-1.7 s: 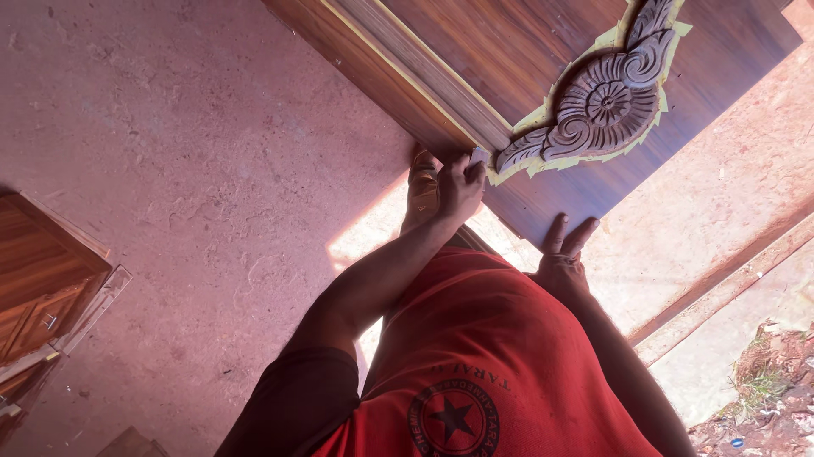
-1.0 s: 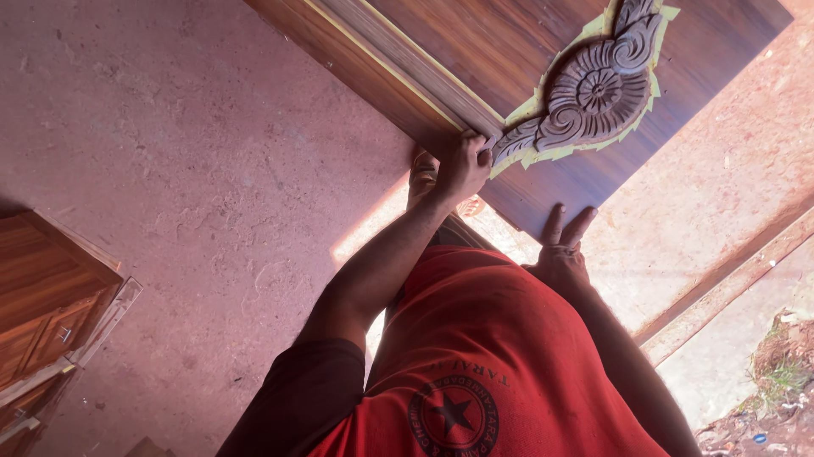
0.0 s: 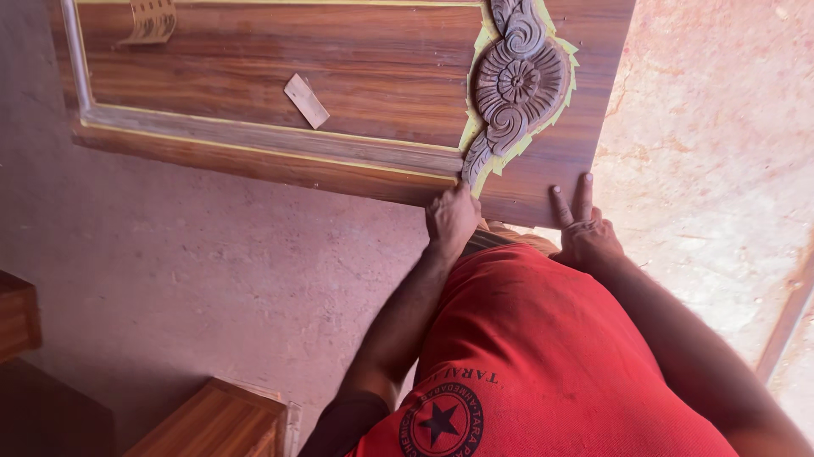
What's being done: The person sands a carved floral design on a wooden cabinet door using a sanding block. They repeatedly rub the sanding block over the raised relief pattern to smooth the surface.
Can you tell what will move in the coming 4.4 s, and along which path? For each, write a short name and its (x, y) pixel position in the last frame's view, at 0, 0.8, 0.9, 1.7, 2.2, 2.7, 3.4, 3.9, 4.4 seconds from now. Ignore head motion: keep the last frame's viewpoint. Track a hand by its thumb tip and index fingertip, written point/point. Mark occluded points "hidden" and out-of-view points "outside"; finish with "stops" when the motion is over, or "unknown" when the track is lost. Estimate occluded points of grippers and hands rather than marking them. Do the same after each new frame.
small grey and blue sanding block: (460, 187) (463, 168) (476, 145) (464, 174) (453, 173) (424, 150) (439, 162) (459, 145) hidden
left hand: (470, 196)/(460, 184) (474, 158)/(469, 154) (477, 159)/(470, 160) (474, 177)/(469, 172) (460, 175)/(453, 166) (435, 149)/(437, 146) (449, 171)/(449, 155) (461, 147)/(462, 142) (471, 153)/(472, 148)
right hand: (546, 258)/(553, 184) (545, 256)/(556, 183) (542, 259)/(557, 186) (543, 247)/(558, 183) (541, 259)/(554, 186) (540, 261)/(552, 187) (524, 246)/(570, 183) (521, 239)/(583, 180) (517, 241)/(584, 186)

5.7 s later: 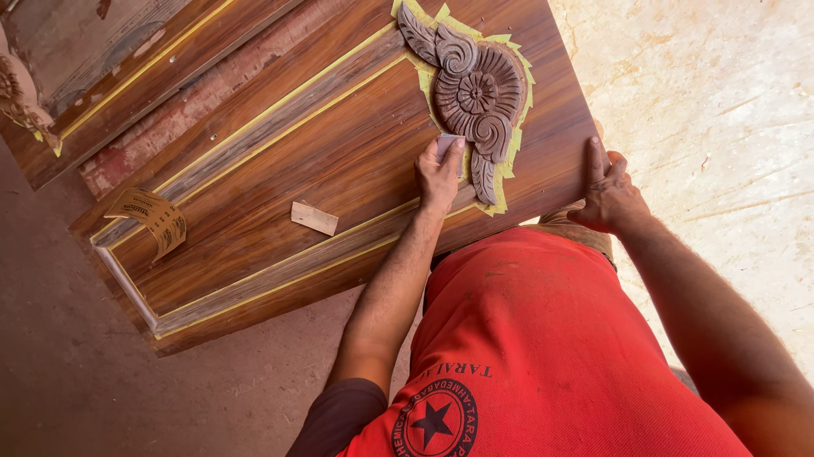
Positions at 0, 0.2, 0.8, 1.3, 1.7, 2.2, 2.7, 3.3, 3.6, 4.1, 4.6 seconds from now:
small grey and blue sanding block: (450, 146) (470, 170) (472, 175) (474, 182) (456, 178) (467, 168) (478, 175) hidden hidden hidden hidden
left hand: (468, 151)/(470, 154) (477, 164)/(474, 165) (478, 175)/(473, 175) (479, 182)/(474, 180) (464, 178)/(457, 180) (469, 162)/(468, 169) (490, 176)/(480, 181) (495, 186)/(494, 183) (463, 164)/(465, 161) (472, 172)/(477, 173) (478, 173)/(477, 174)

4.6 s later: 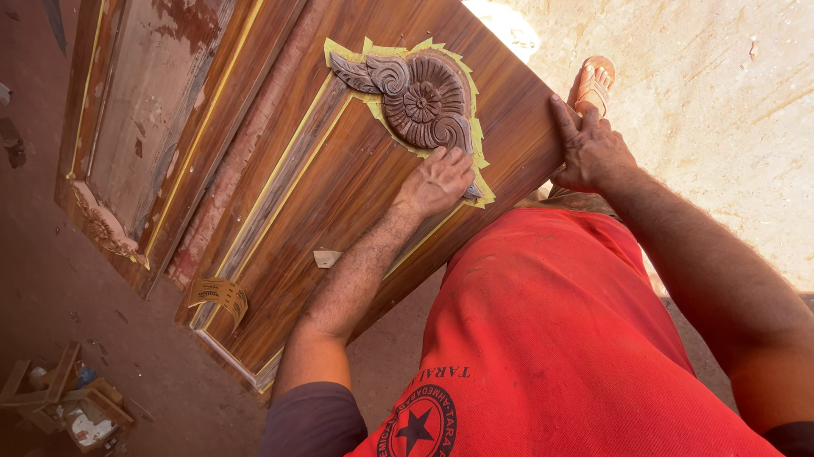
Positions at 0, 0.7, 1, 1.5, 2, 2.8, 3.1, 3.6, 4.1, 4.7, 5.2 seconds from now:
small grey and blue sanding block: hidden hidden hidden (450, 179) (408, 171) (398, 159) (425, 152) (437, 172) (448, 162) (451, 165) hidden
left hand: (455, 176)/(454, 177) (463, 192)/(471, 191) (436, 163)/(432, 163) (456, 170)/(454, 179) (424, 157)/(427, 165) (407, 169)/(381, 140) (436, 172)/(413, 131) (443, 171)/(446, 164) (449, 167)/(446, 154) (450, 165)/(451, 151) (458, 159)/(455, 150)
right hand: (555, 183)/(554, 98) (557, 185)/(554, 99) (555, 183)/(553, 99) (555, 188)/(553, 99) (557, 189)/(553, 97) (556, 187)/(552, 94) (467, 185)/(443, 151) (508, 176)/(499, 124) (541, 207)/(538, 120) (548, 202)/(535, 119) (543, 203)/(534, 115)

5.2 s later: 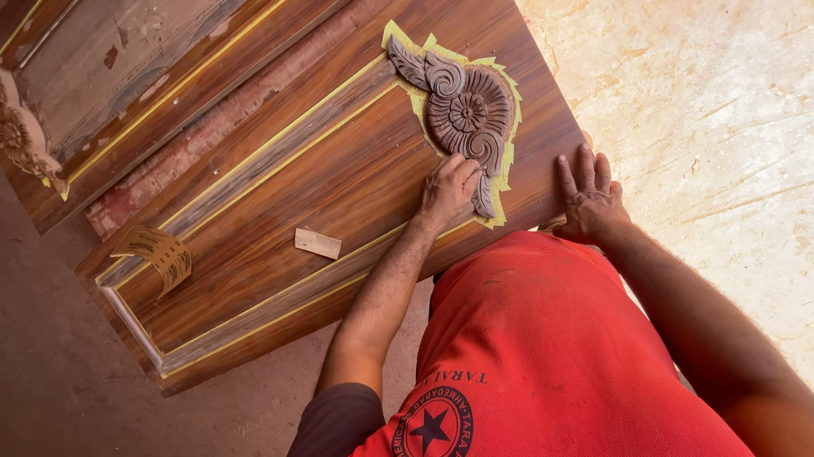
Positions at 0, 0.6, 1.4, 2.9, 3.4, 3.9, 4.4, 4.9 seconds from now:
small grey and blue sanding block: hidden hidden (462, 132) (464, 178) (465, 177) (444, 176) hidden hidden
left hand: (478, 177)/(478, 168) (464, 174)/(476, 178) (473, 144)/(463, 152) (476, 174)/(473, 178) (477, 173)/(469, 170) (452, 176)/(448, 169) (461, 169)/(470, 175) (474, 166)/(475, 172)

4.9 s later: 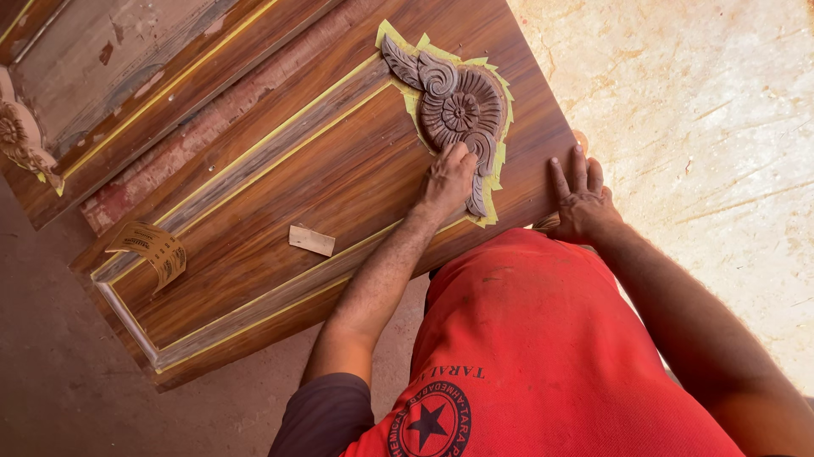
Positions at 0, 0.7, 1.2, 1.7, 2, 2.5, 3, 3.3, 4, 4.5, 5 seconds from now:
small grey and blue sanding block: hidden (471, 148) (470, 157) (468, 166) (476, 146) (466, 156) (478, 156) (470, 136) (464, 146) (459, 150) (467, 158)
left hand: (468, 164)/(469, 170) (477, 142)/(472, 152) (471, 164)/(471, 166) (474, 166)/(466, 161) (484, 146)/(474, 151) (468, 160)/(462, 158) (490, 155)/(480, 163) (486, 136)/(475, 142) (476, 156)/(455, 150) (472, 155)/(448, 169) (479, 159)/(452, 178)

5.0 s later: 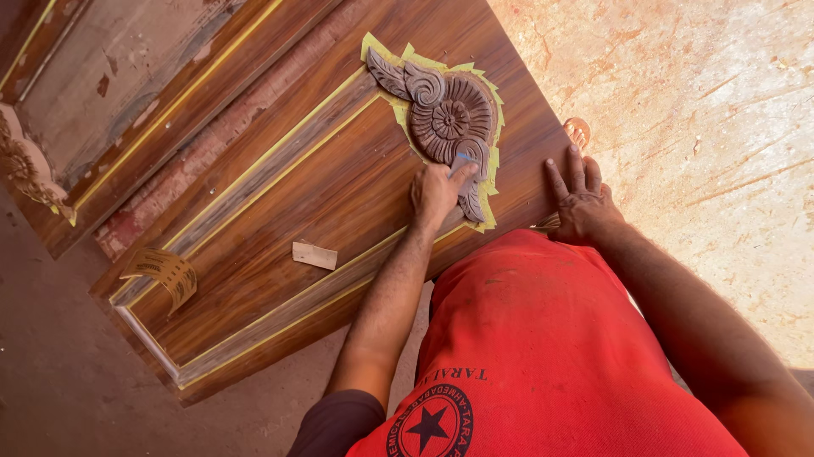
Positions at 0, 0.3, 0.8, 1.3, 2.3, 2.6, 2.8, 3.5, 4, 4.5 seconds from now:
small grey and blue sanding block: (462, 164) (468, 149) (470, 136) (487, 171) (443, 146) hidden hidden hidden (441, 149) (449, 132)
left hand: (473, 163)/(448, 184) (481, 160)/(457, 180) (480, 147)/(459, 167) (489, 173)/(473, 160) (458, 159)/(451, 152) (474, 180)/(486, 168) (465, 146)/(475, 140) (475, 156)/(479, 156) (447, 149)/(441, 137) (453, 144)/(460, 135)

